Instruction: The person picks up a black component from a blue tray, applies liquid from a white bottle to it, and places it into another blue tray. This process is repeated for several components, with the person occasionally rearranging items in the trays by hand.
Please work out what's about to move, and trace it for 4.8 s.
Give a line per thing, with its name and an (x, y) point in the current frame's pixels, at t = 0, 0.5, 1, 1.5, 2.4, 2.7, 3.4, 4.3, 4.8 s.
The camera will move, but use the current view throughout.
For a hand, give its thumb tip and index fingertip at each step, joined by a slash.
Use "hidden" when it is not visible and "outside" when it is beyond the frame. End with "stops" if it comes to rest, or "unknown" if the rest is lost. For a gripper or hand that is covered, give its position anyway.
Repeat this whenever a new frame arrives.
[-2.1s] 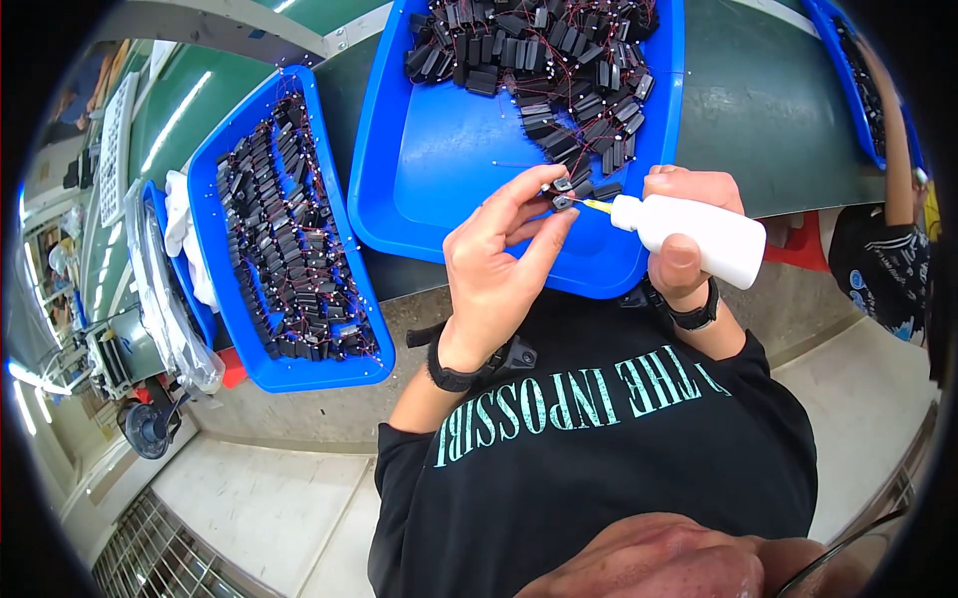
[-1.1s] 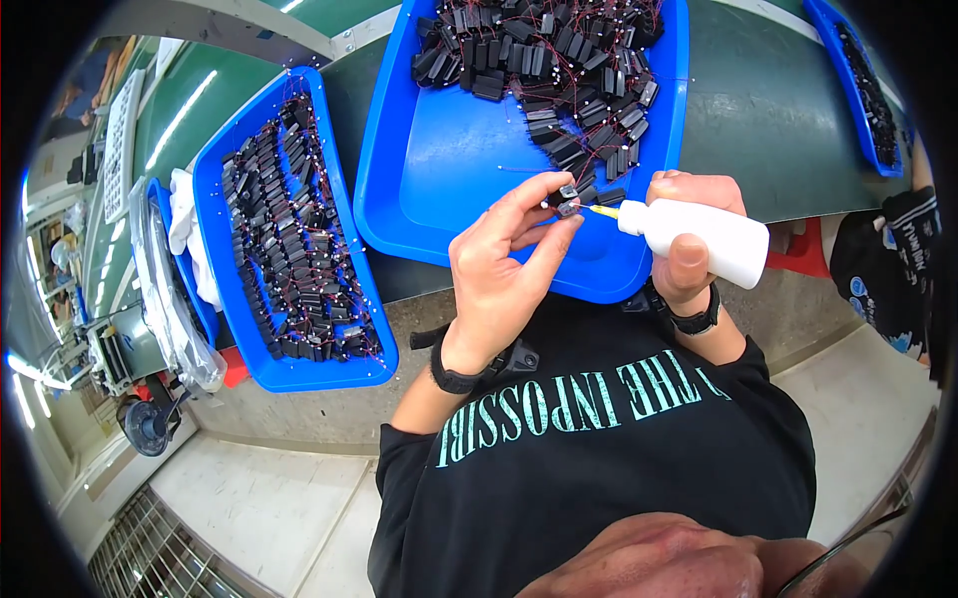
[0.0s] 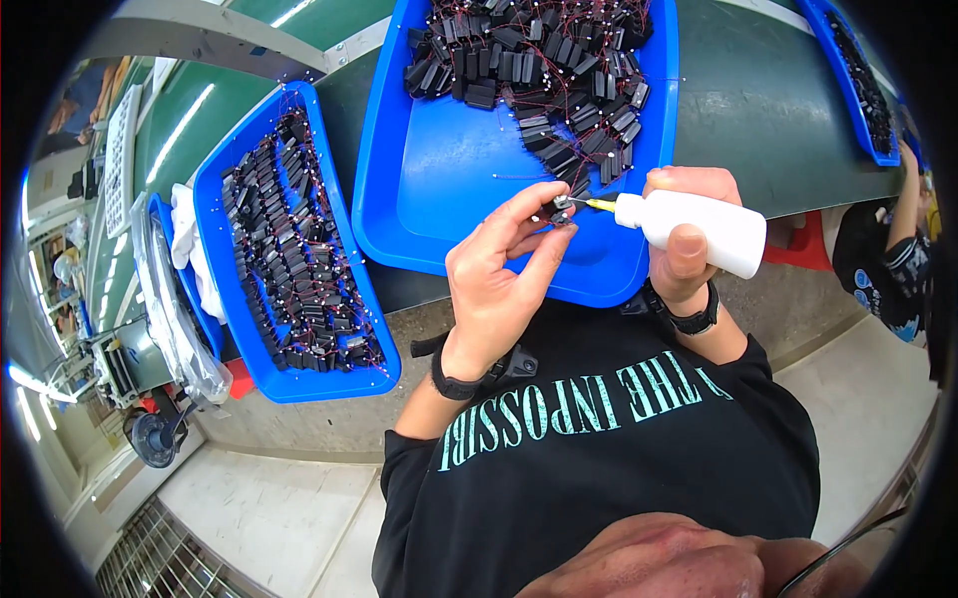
white squeeze bottle with yellow needle tip: hidden (697, 230) (698, 228) (712, 184) (722, 187) (722, 173) (719, 174) (659, 275) (699, 211)
bunch of black wired components: hidden hidden hidden (558, 209) (558, 211) (556, 203) (510, 203) (564, 210) (425, 349)

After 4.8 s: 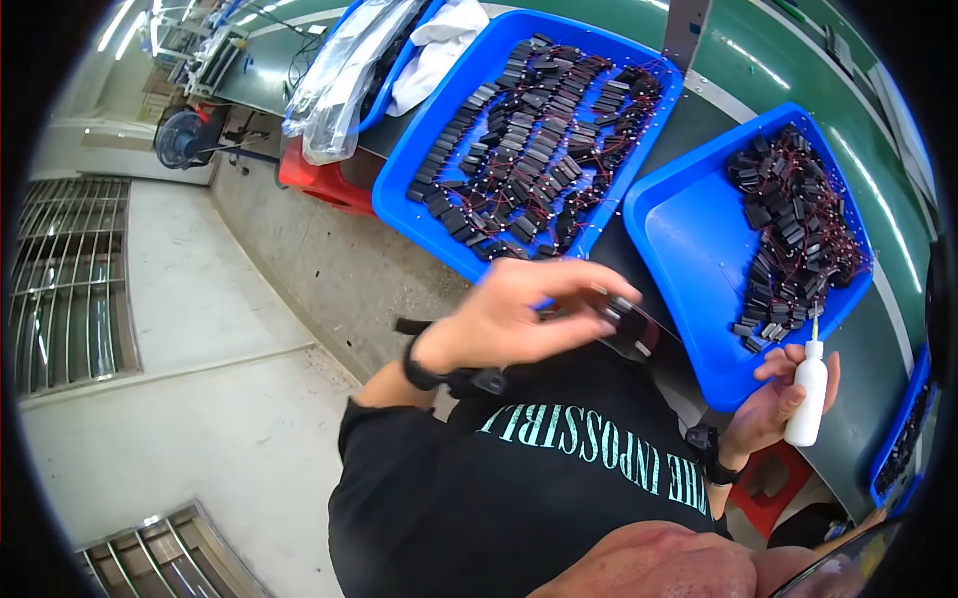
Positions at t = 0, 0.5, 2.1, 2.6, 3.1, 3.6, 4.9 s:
white squeeze bottle with yellow needle tip: (807, 396) (798, 383) (822, 415) (794, 413) (792, 398) (794, 392) (812, 417)
bunch of black wired components: (623, 315) (432, 166) hidden hidden hidden hidden hidden
left hand: (595, 327)/(622, 291) (437, 176)/(445, 152) (722, 339)/(732, 327) (732, 326)/(739, 304) (731, 327)/(740, 305) unknown
right hand: (807, 399)/(835, 355) (793, 374)/(817, 333) (836, 428)/(830, 374) (792, 411)/(800, 368) (789, 386)/(797, 352) (792, 383)/(796, 348) (822, 427)/(818, 373)

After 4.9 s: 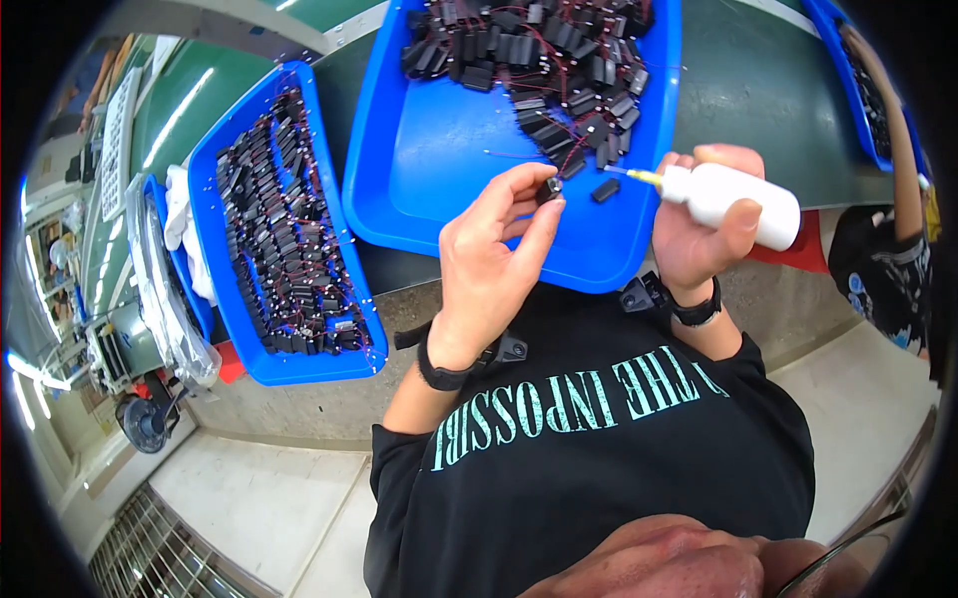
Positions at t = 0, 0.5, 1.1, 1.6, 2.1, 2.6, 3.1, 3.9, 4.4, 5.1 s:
white squeeze bottle with yellow needle tip: (733, 202) (779, 209) (712, 235) (700, 219) (699, 215) (699, 214) (702, 215) (733, 160) (727, 156) (722, 154)
black wired component: (548, 188) (543, 188) (536, 188) (535, 193) (537, 195) (537, 193) (432, 245) (288, 332) (242, 300) (254, 265)
black wired component: (605, 190) (587, 186) (562, 182) (560, 186) (563, 188) (563, 187) (447, 242) (287, 337) (243, 299) (255, 263)
left hand: (557, 205)/(547, 178) (591, 198)/(596, 178) (552, 197)/(548, 167) (556, 206)/(551, 172) stops
right hand: (755, 208)/(699, 144) (811, 216)/(757, 154) (697, 250)/(684, 175) (684, 228)/(670, 161) (687, 222)/(667, 158) (686, 222)/(667, 158) (691, 219)/(671, 159) (756, 155)/(697, 118) (745, 141)/(692, 110) (739, 140)/(688, 108)

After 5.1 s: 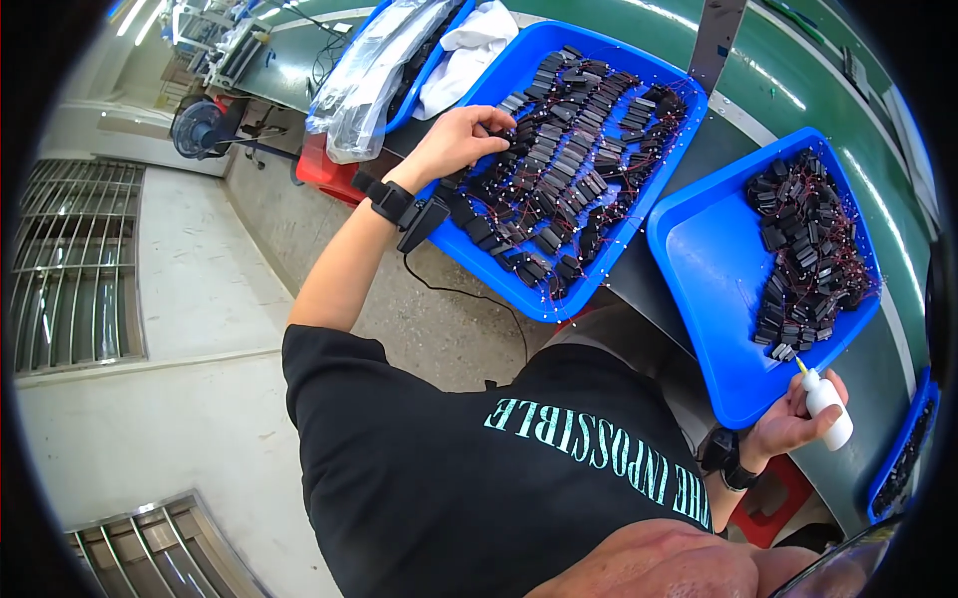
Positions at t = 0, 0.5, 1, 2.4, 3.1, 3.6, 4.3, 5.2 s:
white squeeze bottle with yellow needle tip: (826, 410) (821, 414) (824, 424) (811, 422) (806, 414) (807, 414) (807, 427) (796, 421)
left hand: (503, 147)/(510, 130) (489, 152)/(497, 117) (762, 336)/(776, 314) (732, 336)/(755, 305) (734, 346)/(760, 317) stops
right hand: (843, 410)/(832, 371) (839, 426)/(832, 383) (841, 435)/(826, 388) (811, 420)/(814, 380) (805, 410)/(810, 371) (805, 408)/(810, 371) (803, 424)/(810, 381) (781, 411)/(800, 376)

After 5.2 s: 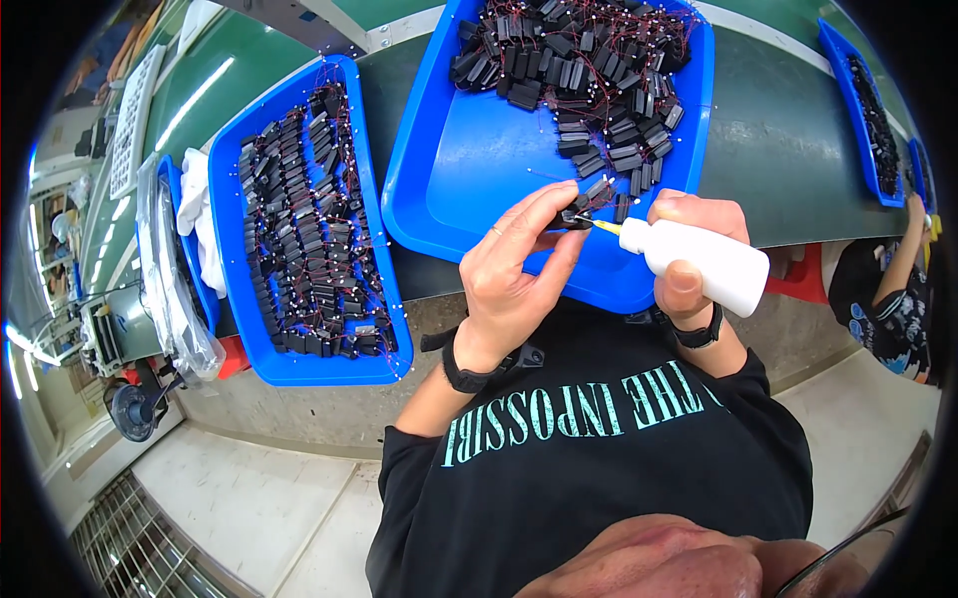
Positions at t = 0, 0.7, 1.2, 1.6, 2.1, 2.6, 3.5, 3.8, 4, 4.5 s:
white squeeze bottle with yellow needle tip: (700, 262) (697, 268) (696, 272) (701, 271) (698, 271) (731, 253) (709, 246) (708, 247) (708, 247) (709, 287)
right hand: (664, 277)/(668, 202) (657, 282)/(660, 212) (647, 294)/(657, 216) (658, 282)/(652, 219) (659, 286)/(656, 217) (726, 285)/(710, 202) (690, 255)/(680, 184) (682, 256)/(667, 194) (685, 257)/(679, 188) (683, 337)/(678, 230)

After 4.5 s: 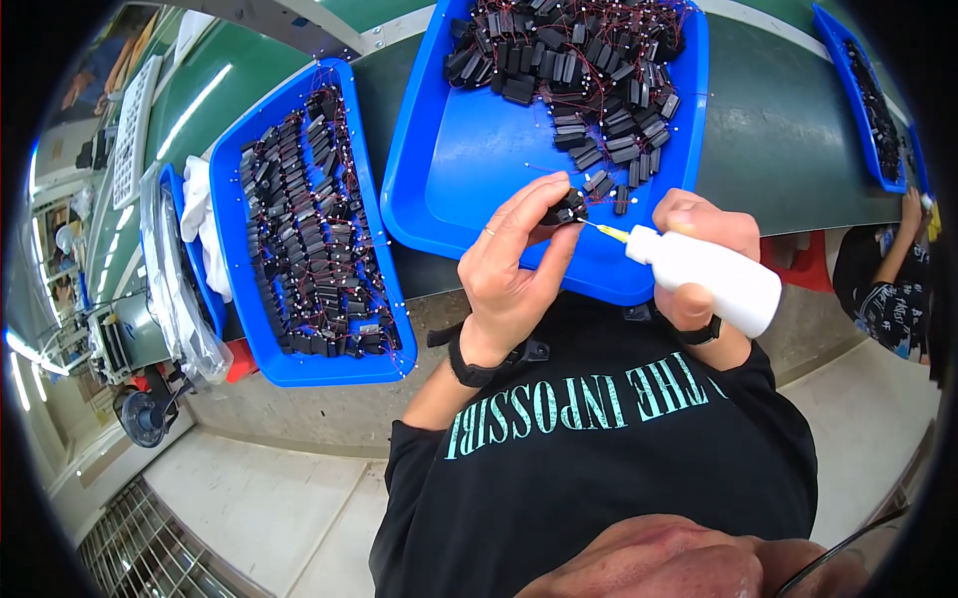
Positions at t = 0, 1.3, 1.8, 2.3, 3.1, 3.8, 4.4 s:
white squeeze bottle with yellow needle tip: (709, 278) (745, 244) (756, 222) (748, 168) (735, 171) (776, 198) (734, 256)
bunch of black wired components: (564, 209) (519, 201) (540, 209) (255, 327) hidden hidden hidden
left hand: (571, 223)/(560, 179) (535, 219)/(516, 168) (532, 233)/(514, 183) (262, 335)/(253, 309) (284, 295)/(267, 270) (601, 202)/(596, 182) (584, 220)/(561, 176)
right hand: (685, 330)/(677, 221) (761, 264)/(717, 191) (780, 220)/(732, 160) (773, 167)/(708, 131) (752, 156)/(694, 122) (807, 198)/(742, 155) (725, 288)/(706, 201)

